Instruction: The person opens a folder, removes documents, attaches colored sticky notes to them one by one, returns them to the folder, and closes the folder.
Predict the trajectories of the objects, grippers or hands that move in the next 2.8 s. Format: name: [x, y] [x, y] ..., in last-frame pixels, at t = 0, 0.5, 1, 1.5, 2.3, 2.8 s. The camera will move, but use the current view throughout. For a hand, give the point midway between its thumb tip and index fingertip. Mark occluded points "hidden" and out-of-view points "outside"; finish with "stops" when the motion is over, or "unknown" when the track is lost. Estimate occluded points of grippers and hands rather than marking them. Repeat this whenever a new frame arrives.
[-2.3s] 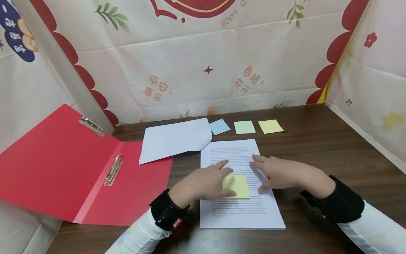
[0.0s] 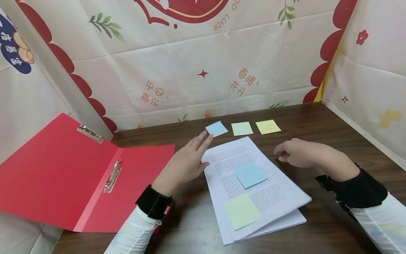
stapled white printed document: [249, 187] [246, 187] [243, 189] [235, 178] [229, 144] [230, 146]
left hand: [216, 151] [209, 160] [206, 157] [215, 149] [201, 127] [200, 125]
right hand: [285, 158] [274, 172] [271, 175] [266, 166] [258, 140] [257, 141]

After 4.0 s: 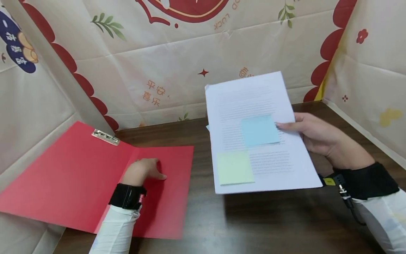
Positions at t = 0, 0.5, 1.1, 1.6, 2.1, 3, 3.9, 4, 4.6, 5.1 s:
red clip folder: [118, 179] [178, 201] [213, 201] [209, 186] stops
stapled white printed document: [256, 133] [267, 125] [280, 115] [261, 150] [253, 164] [254, 175] [253, 176] stops
left hand: [168, 171] [206, 167] [235, 183] [217, 162] [215, 167] [215, 167] [215, 168] [214, 168] [221, 159] [223, 155]

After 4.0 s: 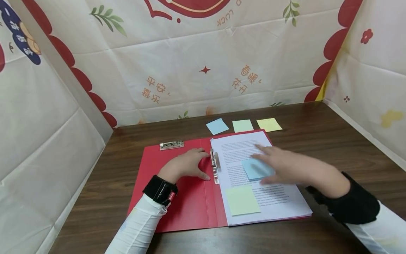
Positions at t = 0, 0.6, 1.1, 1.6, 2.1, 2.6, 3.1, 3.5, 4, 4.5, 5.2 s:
left hand: [216, 168] [222, 159] [224, 155] [224, 153] [223, 152] [223, 157] [222, 161] [221, 164] [218, 170] [219, 175] [219, 177]
right hand: [261, 171] [243, 209] [242, 187] [246, 187] stops

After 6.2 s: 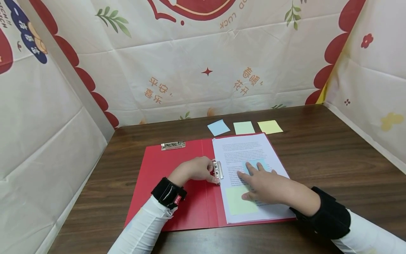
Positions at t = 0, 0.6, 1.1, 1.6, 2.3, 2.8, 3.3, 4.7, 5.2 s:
red clip folder: [211, 187] [211, 187] [211, 187] [211, 184] [210, 180] [209, 181] [207, 181] [209, 182] [221, 169]
left hand: [219, 178] [206, 168] [173, 152] [154, 158] [141, 132] [146, 132] [148, 129] [202, 122] [222, 143]

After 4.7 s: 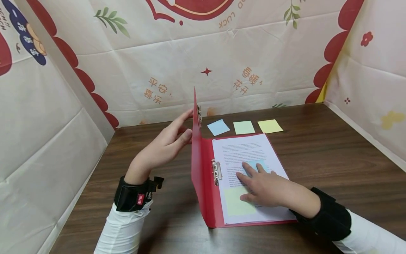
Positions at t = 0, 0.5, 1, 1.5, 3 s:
red clip folder: [209, 182] [220, 169] [249, 168] [253, 173] hidden
left hand: [202, 122] [221, 143] [228, 161] [232, 168] unknown
right hand: [245, 189] [253, 175] [274, 139] [285, 157] unknown

